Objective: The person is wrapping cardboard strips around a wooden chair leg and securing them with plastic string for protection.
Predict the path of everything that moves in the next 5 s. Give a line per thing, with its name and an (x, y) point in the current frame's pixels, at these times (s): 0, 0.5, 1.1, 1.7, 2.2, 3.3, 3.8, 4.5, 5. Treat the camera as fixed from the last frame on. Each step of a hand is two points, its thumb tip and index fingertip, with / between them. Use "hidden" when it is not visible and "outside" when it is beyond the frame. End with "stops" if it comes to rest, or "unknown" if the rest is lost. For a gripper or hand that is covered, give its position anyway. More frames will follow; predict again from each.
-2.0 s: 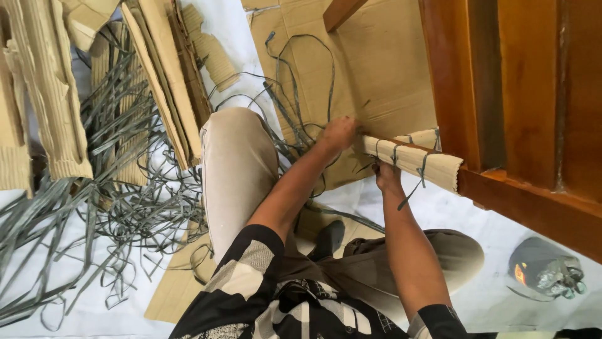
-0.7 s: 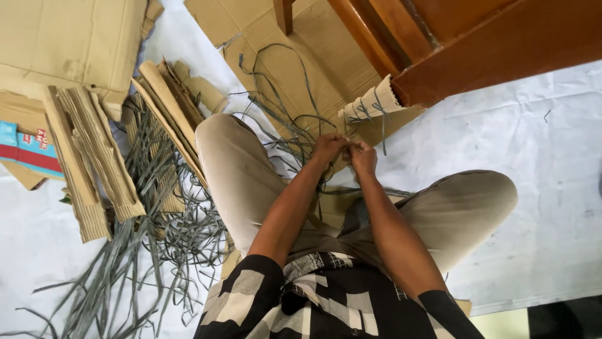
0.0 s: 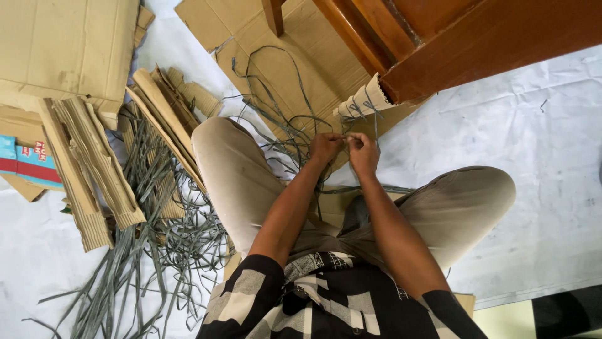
left hand: (342, 143)/(342, 139) (343, 151)/(345, 145) (338, 136)/(337, 139) (344, 137)/(344, 137) (338, 142)/(346, 136) (319, 131)/(316, 130) (323, 142)/(325, 141) (341, 141)/(342, 138) (346, 136)/(344, 135)
right hand: (349, 139)/(351, 136) (347, 138)/(348, 135) (348, 144)/(344, 139) (349, 140)/(347, 141) (346, 145)/(347, 141) (366, 140)/(368, 140) (354, 144)/(354, 136) (348, 140)/(344, 134) (347, 142)/(346, 138)

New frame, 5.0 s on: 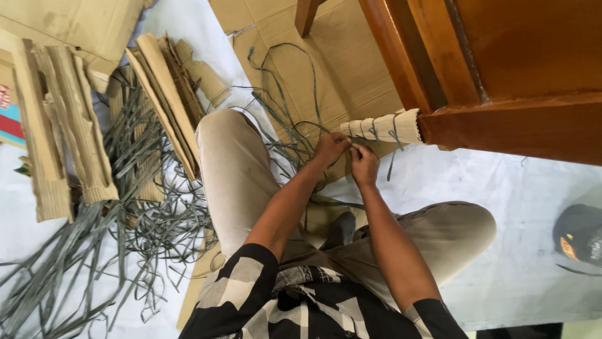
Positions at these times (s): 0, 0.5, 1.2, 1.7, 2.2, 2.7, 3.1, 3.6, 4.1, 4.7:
left hand: (350, 143)/(347, 141) (347, 139)/(346, 143) (349, 141)/(348, 144) (347, 141)/(346, 138) (333, 133)/(338, 136) (343, 125)/(343, 127) (345, 120)/(344, 122) (339, 117)/(341, 120) (340, 142)/(343, 136) (346, 122)/(344, 120)
right hand: (351, 149)/(351, 145) (352, 144)/(354, 142) (352, 143)/(353, 140) (350, 147)/(349, 141) (352, 150)/(355, 148) (358, 151)/(360, 154) (355, 155)/(355, 157) (348, 157)/(349, 159) (346, 162)/(342, 163) (378, 147)/(382, 141)

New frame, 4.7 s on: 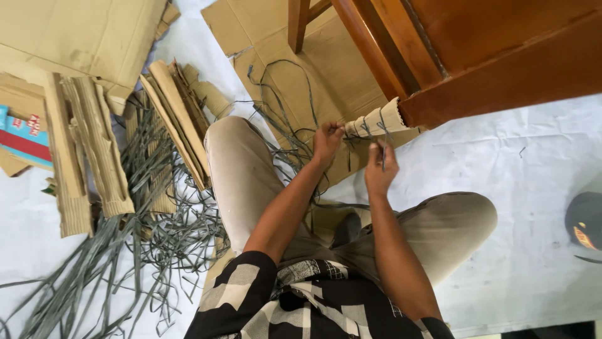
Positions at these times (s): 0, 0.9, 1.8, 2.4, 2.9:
long grey plastic string: (307, 137) (309, 141) (263, 156) (295, 177) (295, 177)
left hand: (344, 128)/(343, 127) (323, 93)/(322, 85) (267, 187)/(259, 180) (307, 68)/(303, 71) outside
right hand: (372, 146)/(376, 140) (387, 126)/(393, 123) (381, 135)/(388, 130) (409, 123)/(449, 114) (412, 109)/(463, 105)

